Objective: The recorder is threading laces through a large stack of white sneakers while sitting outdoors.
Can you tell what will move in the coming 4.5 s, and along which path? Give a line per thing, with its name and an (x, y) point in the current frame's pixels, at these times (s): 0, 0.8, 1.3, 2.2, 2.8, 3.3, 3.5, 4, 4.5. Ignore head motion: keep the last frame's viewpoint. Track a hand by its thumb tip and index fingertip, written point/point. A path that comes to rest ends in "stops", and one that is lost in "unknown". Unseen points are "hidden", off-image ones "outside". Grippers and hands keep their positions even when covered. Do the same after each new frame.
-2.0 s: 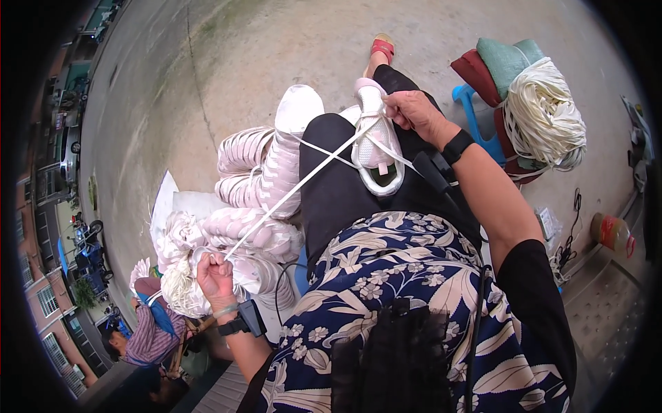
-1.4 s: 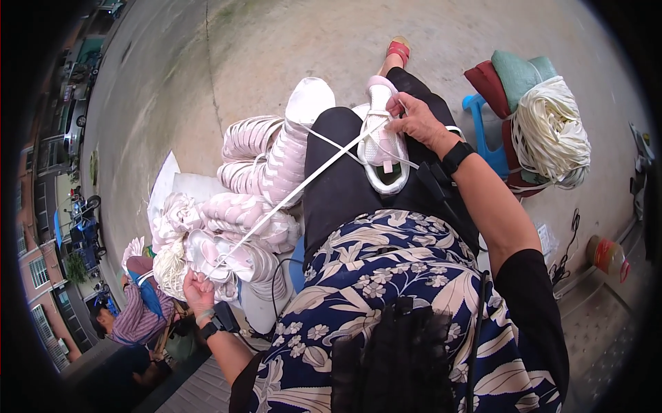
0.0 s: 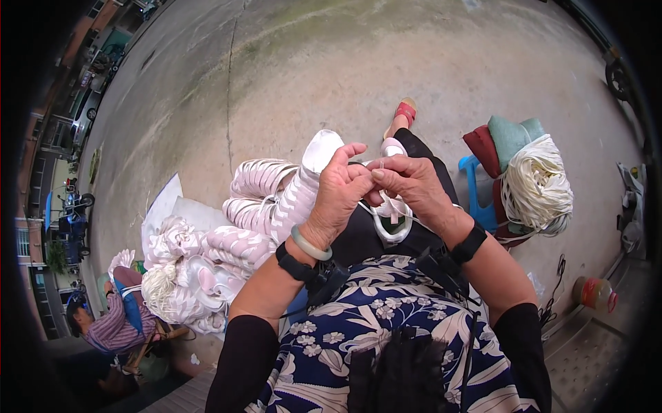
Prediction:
white and pink sneaker upper: (392, 201) (392, 201) (392, 201) (385, 189) (384, 196) (386, 192) (385, 195) (386, 191) (390, 191)
white shoelace: (381, 188) (424, 167) (410, 253) (406, 215) (373, 211) (396, 203) (394, 209) (396, 201) (396, 196)
left hand: (374, 173)/(367, 151) (404, 207)/(413, 202) (405, 264)/(396, 266) (409, 242)/(398, 245) (432, 237)/(418, 238) (441, 244)/(424, 244) (443, 246)/(426, 246) (445, 251)/(432, 249) (439, 245)/(423, 244)
right hand: (378, 173)/(369, 171) (478, 90)/(476, 95) (458, 138)/(466, 144) (407, 161)/(409, 161) (388, 178)/(390, 179) (393, 168)/(394, 167) (392, 172)/(396, 172) (393, 154)/(392, 156) (388, 152)/(392, 152)

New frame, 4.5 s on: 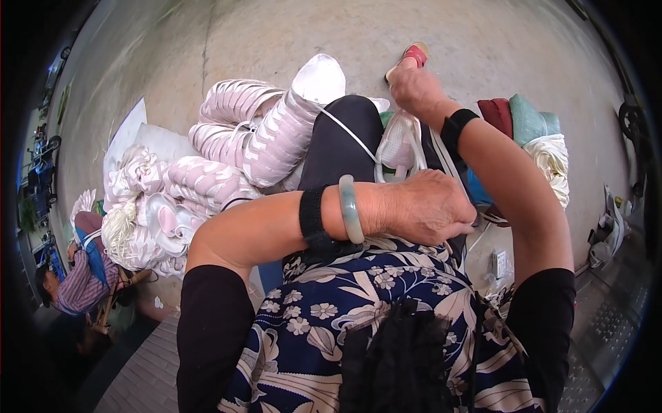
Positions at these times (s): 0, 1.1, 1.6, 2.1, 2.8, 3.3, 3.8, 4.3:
white shoelace: (414, 150) (412, 145) (413, 144) (414, 144) (416, 158) (413, 168) (476, 191) (461, 183)
left hand: (466, 229)/(449, 222) (447, 230)/(426, 226) (440, 226)/(422, 223) (444, 226)/(421, 223) (467, 273)/(436, 277) (448, 291)/(427, 286) (495, 228)/(481, 235) (541, 195)/(529, 198)
right hand: (405, 94)/(410, 95) (431, 122)/(429, 122) (424, 120)/(424, 119) (424, 103)/(425, 110) (400, 102)/(416, 104) (422, 112)/(429, 116) (420, 165)/(424, 150) (413, 157)/(410, 148)

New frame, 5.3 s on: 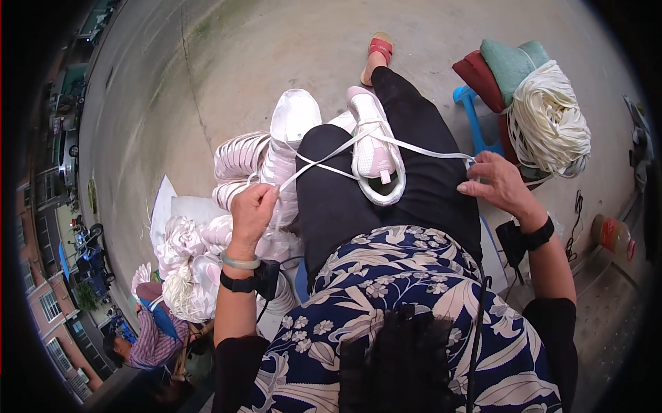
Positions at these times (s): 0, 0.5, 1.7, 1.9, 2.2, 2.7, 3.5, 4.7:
white and pink sneaker upper: (374, 148) (373, 147) (366, 158) (366, 158) (366, 159) (368, 152) stops
white shoelace: (370, 133) (375, 136) (385, 141) (388, 144) (388, 138) (374, 136) (366, 139) (330, 171)
left hand: (277, 189)/(276, 190) (363, 163)/(355, 137) (347, 177)/(345, 147) (345, 176)/(346, 146) (337, 172)/(343, 144) (345, 167)/(343, 142) (312, 157)/(314, 159) (158, 257)/(158, 257)
right hand: (466, 182)/(476, 177) (396, 180)/(406, 161) (409, 144)/(415, 149) (412, 149)/(418, 156) (407, 133)/(412, 139) (393, 180)/(399, 170) (455, 140)/(457, 140) (633, 173)/(635, 166)

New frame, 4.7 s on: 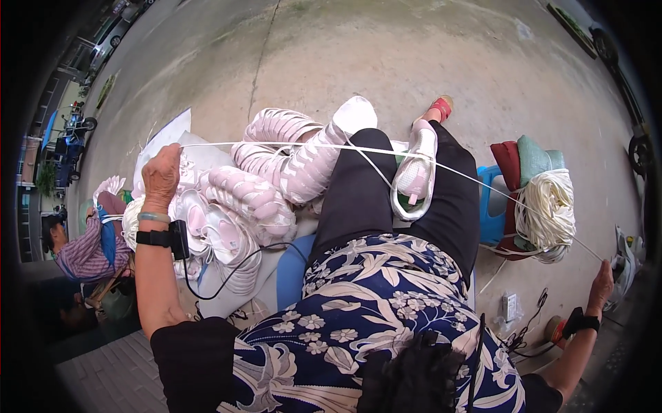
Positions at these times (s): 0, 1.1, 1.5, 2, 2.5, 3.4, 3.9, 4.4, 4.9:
white shoelace: (414, 156) (444, 138) (444, 140) (443, 140) (441, 143) (447, 136) (431, 137) (429, 141) (444, 152)
left hand: (178, 149)/(177, 150) (414, 133)/(414, 140) (404, 148)/(397, 153) (403, 153)/(401, 156) (406, 151)/(405, 155) (417, 173)/(416, 150) (408, 165)/(410, 155) (404, 160)/(409, 154) (403, 163)/(411, 154)
right hand: (604, 266)/(606, 262) (445, 162)/(443, 165) (442, 165)/(441, 169) (441, 165)/(440, 169) (430, 169)/(434, 173) (434, 169)/(436, 170) (417, 164)/(420, 161) (414, 161)/(417, 160) (455, 206)/(458, 205)

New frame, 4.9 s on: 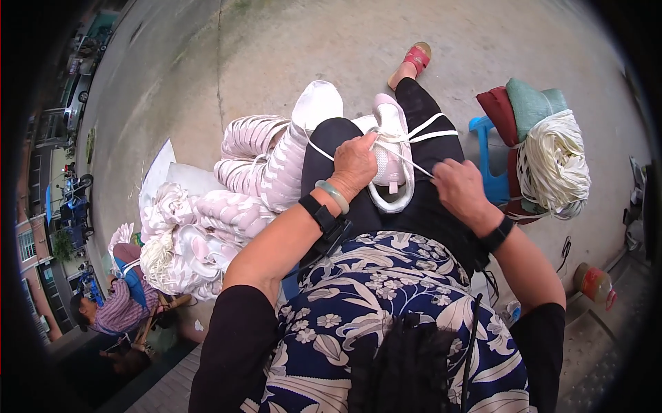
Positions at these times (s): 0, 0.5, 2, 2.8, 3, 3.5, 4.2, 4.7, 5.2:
white and pink sneaker upper: (391, 155) (392, 154) (392, 152) (391, 155) (386, 158) (372, 254) stops
left hand: (368, 149)/(376, 136) (376, 148)/(367, 130) (344, 204)/(343, 197) (363, 101)/(373, 106) (337, 73)/(351, 76) (377, 50)/(393, 59) outside outside (499, 68)/(467, 75)
right hand: (440, 183)/(443, 181) (501, 231)/(503, 223) (397, 167)/(417, 144) (400, 164)/(414, 143) (393, 164)/(397, 139) (373, 184)/(362, 161) (370, 177)/(387, 133) (390, 189)/(397, 163) (402, 174)/(376, 148)

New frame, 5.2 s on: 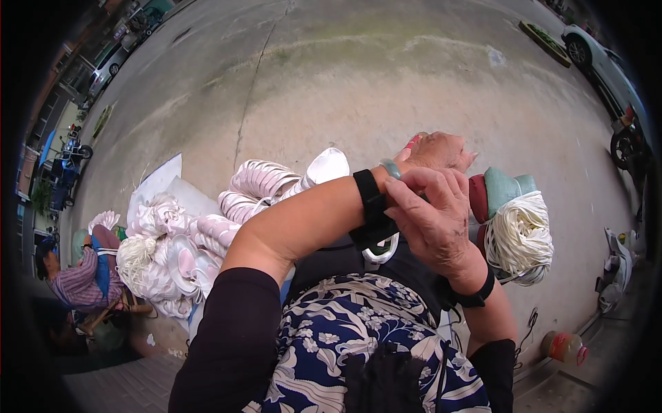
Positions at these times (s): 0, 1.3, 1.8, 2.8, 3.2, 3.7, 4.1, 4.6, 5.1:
left hand: (472, 155)/(450, 160) (456, 168)/(439, 177) (457, 172)/(440, 174) (444, 194)/(439, 185) (462, 157)/(453, 164) (452, 140)/(448, 151) (454, 148)/(450, 160) (430, 189)/(421, 181) (428, 202)/(420, 196)
right hand: (401, 209)/(392, 187) (385, 235)/(384, 227) (388, 215)/(387, 205) (379, 206)/(393, 199) (394, 211)/(407, 207) (385, 235)/(392, 209) (382, 231)/(387, 217) (378, 230)/(384, 220) (378, 228)/(380, 218)

